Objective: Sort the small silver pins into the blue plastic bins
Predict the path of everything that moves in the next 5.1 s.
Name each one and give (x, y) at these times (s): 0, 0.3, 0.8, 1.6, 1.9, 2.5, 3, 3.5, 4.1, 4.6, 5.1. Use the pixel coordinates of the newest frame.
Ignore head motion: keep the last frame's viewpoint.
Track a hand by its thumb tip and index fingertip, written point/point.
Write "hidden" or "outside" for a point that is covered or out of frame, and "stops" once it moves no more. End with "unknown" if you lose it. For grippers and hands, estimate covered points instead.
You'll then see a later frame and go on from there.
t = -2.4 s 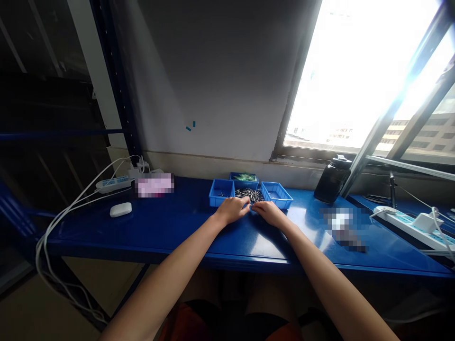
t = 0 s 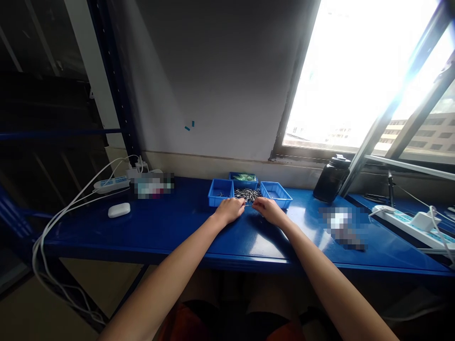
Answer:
left hand: (244, 207)/(243, 206) (244, 205)/(242, 206) (243, 205)/(243, 201) (244, 208)/(242, 210) (243, 209)/(242, 210) (244, 208)/(240, 207) (246, 210)/(245, 209) (248, 209)/(246, 209) (248, 211)/(245, 212) (251, 208)/(250, 207) (252, 209)/(252, 208)

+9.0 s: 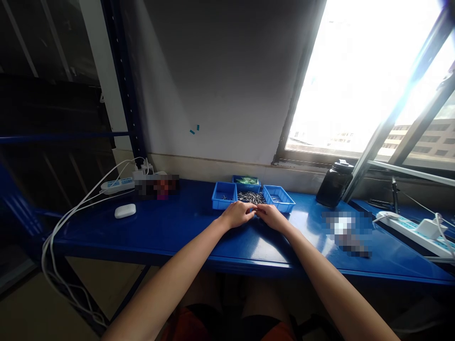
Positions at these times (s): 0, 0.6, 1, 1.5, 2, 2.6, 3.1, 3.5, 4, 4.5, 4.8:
left hand: (256, 213)/(258, 209) (251, 211)/(250, 209) (252, 214)/(249, 214) (251, 213)/(248, 211) (256, 213)/(257, 209) (252, 210)/(252, 206) (252, 214)/(250, 212) (250, 211)/(249, 209) (254, 211)/(254, 210) stops

